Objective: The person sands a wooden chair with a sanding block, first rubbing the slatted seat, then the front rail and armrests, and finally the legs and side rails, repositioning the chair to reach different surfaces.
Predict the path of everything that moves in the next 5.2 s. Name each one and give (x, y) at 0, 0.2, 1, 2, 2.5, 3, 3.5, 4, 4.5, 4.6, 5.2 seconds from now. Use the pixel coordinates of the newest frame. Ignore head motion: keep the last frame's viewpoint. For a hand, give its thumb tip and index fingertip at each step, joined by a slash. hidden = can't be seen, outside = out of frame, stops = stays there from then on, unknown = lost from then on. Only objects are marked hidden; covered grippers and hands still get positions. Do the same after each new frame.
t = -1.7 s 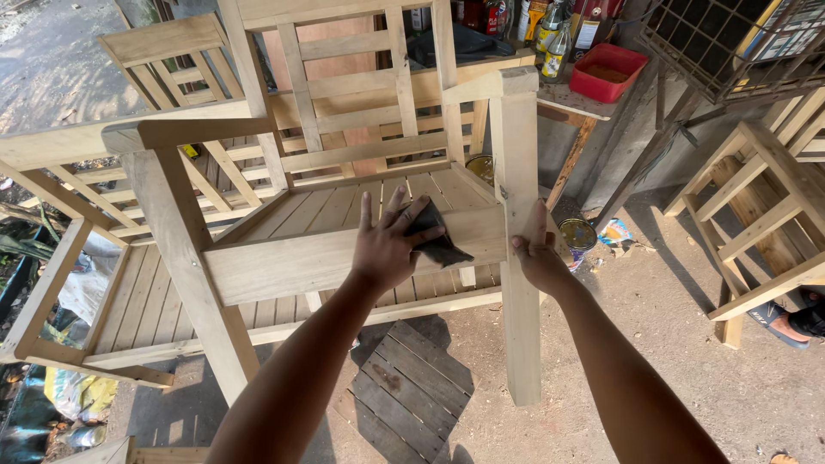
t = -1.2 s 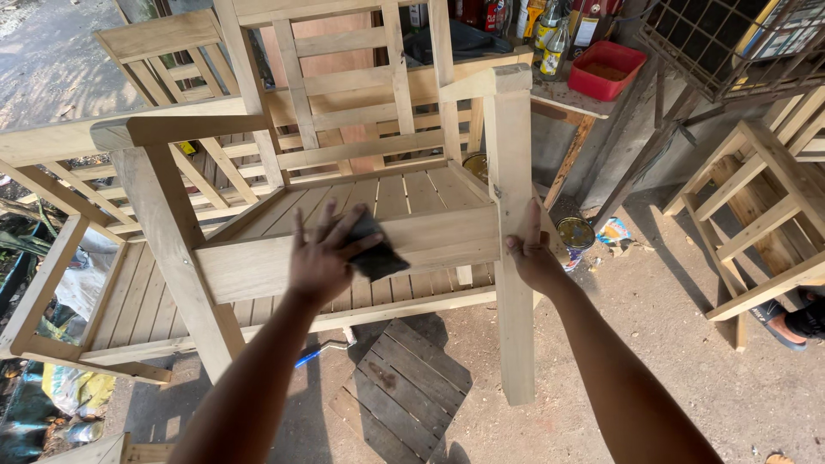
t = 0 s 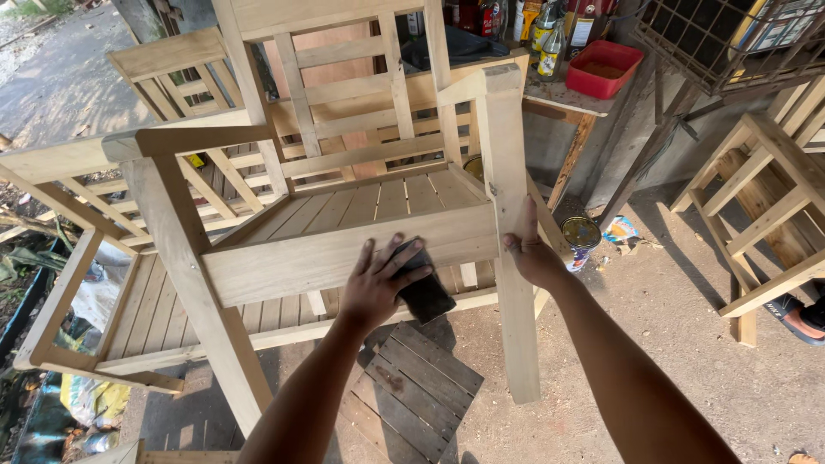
dark folded sandpaper: (420, 284) (474, 268) (451, 279) (379, 307) (174, 273) (239, 271) (220, 234) (198, 210) (177, 179) (175, 180) (129, 188)
left hand: (411, 287)/(437, 267) (457, 279)/(480, 258) (435, 282)/(462, 269) (359, 313)/(385, 301) (193, 284)/(171, 256) (226, 288)/(200, 254) (205, 257)/(194, 217) (193, 233)/(176, 197) (174, 204)/(157, 180) (174, 194)/(156, 170) (154, 180)/(170, 191)
right hand: (507, 235)/(536, 196) (508, 238)/(536, 200) (510, 233)/(540, 195) (528, 242)/(537, 237) (447, 238)/(468, 201) (267, 274)/(276, 251) (247, 271)/(260, 263) (240, 269)/(255, 266) (240, 270)/(252, 265) (239, 272)/(252, 265) (266, 274)/(267, 261)

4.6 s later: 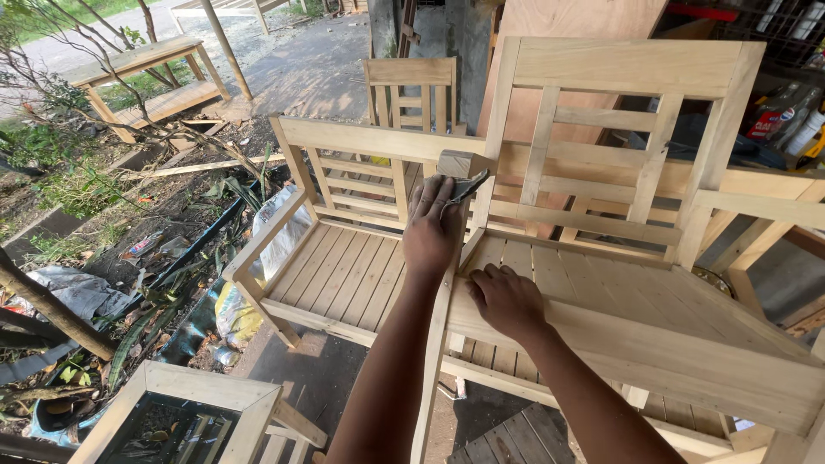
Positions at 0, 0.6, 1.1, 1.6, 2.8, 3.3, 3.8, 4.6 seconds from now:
dark folded sandpaper: (464, 188) (419, 181) (437, 185) (438, 182) (472, 248) (483, 241) (465, 289) (457, 374)
left hand: (457, 199)/(453, 175) (448, 183)/(439, 193) (446, 176)/(447, 190) (458, 174)/(448, 186) (474, 264)/(487, 234) (474, 261)/(493, 239) (464, 297)/(480, 272) (449, 368)/(466, 338)
right hand: (468, 285)/(476, 283) (477, 295)/(481, 282) (475, 292)/(477, 280) (475, 292)/(472, 275) (482, 301)/(487, 284) (476, 325)/(494, 276) (468, 350)/(480, 302) (474, 385)/(479, 329)

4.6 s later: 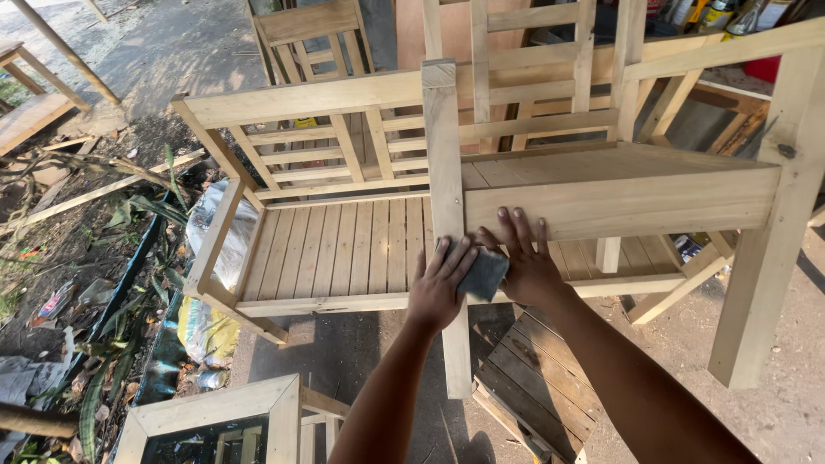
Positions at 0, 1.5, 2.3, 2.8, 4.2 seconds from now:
dark folded sandpaper: (481, 273) (492, 281) (485, 367) (489, 362) (456, 342)
left hand: (470, 272)/(479, 238) (471, 289)/(478, 257) (462, 349)/(489, 343) (466, 359)/(493, 353) (467, 344)/(483, 347)
right hand: (493, 283)/(483, 232) (499, 324)/(500, 295) (518, 341)/(509, 341) (499, 339)/(498, 324) (492, 318)/(496, 314)

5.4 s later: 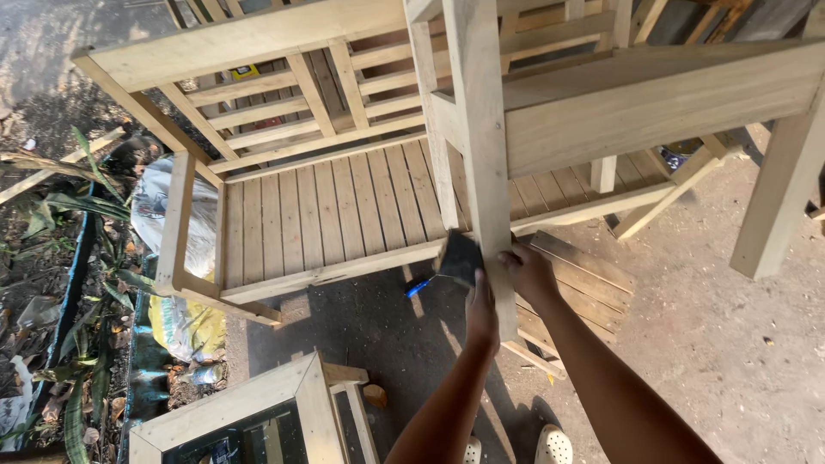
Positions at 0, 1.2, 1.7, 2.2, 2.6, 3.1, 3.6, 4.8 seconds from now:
dark folded sandpaper: (459, 259) (467, 307) (477, 297) (487, 279) (504, 312) (498, 302) (491, 289) (468, 185)
left hand: (477, 271)/(496, 285) (483, 306)/(480, 314) (494, 289)/(492, 291) (498, 272)/(478, 269) (510, 308)/(484, 288) (505, 310)/(491, 286) (503, 298)/(490, 279) (484, 193)/(452, 192)
right hand: (499, 253)/(503, 247) (495, 261)/(496, 250) (504, 284)/(493, 257) (506, 286)/(493, 260) (515, 290)/(499, 267) (513, 293)/(494, 266) (516, 289)/(497, 270) (524, 166)/(557, 105)

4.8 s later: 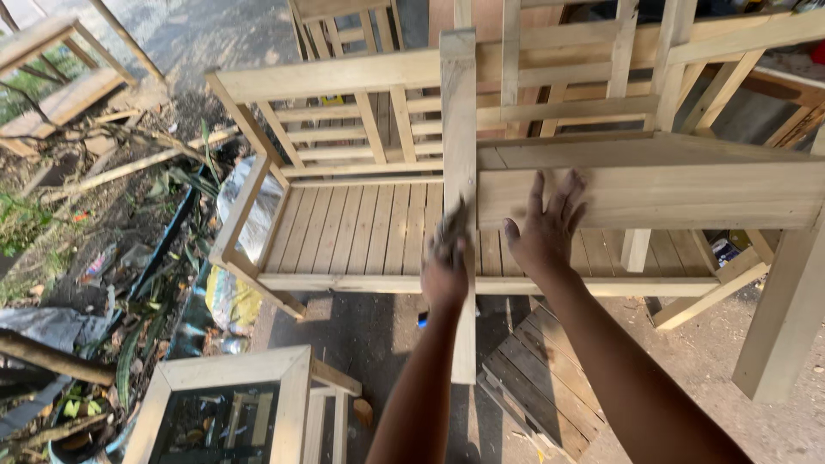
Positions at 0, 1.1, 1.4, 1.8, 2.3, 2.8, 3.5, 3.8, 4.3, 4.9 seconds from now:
dark folded sandpaper: (451, 229) (468, 141) (471, 83) (505, 105) (453, 2) outside outside (479, 24) (431, 77) (490, 9)
left hand: (461, 239)/(439, 233) (462, 159)/(463, 122) (466, 115)/(464, 80) (486, 133)/(493, 103) (458, 49)/(446, 15) (471, 41)/(458, 13) (474, 52)/(460, 38) (479, 50)/(466, 22) (434, 103)/(422, 82) (483, 32)/(474, 10)
right hand: (507, 223)/(543, 173) (502, 232)/(544, 167) (505, 232)/(547, 170) (508, 232)/(552, 167) (517, 223)/(543, 168) (491, 92)/(490, 42) (474, 91)/(469, 40) (479, 88)/(471, 34) (473, 88)/(477, 32) (482, 94)/(478, 27)

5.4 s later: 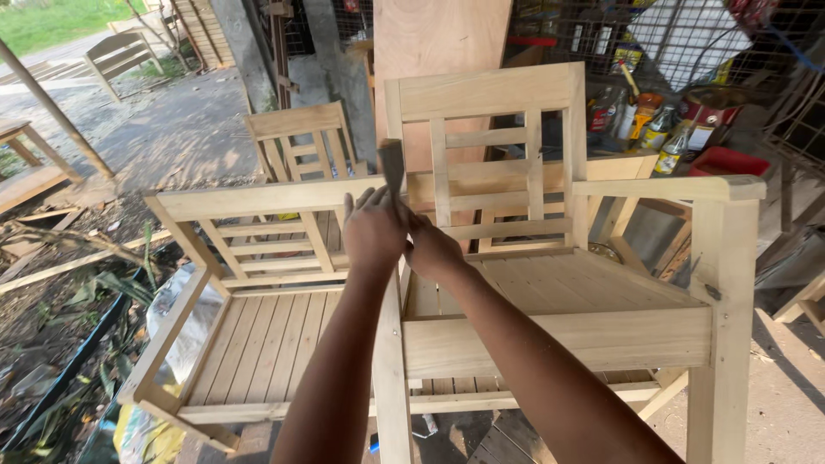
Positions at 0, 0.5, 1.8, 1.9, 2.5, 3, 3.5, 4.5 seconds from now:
dark folded sandpaper: (392, 168) (409, 176) (771, 152) (754, 140) (765, 226) (561, 291) (695, 276) (702, 278)
left hand: (397, 197)/(393, 189) (407, 200)/(398, 183) (768, 176)/(746, 164) (749, 178)/(725, 180) (758, 253)/(750, 222) (572, 316)/(567, 294) (705, 300)/(686, 291) (710, 306)/(699, 280)
right hand: (399, 245)/(401, 209) (533, 228)/(538, 218) (688, 233)/(723, 211) (693, 235)/(720, 214) (730, 257)/(713, 244) (733, 256)/(709, 262) (736, 255)/(714, 257) (718, 263)/(703, 266)

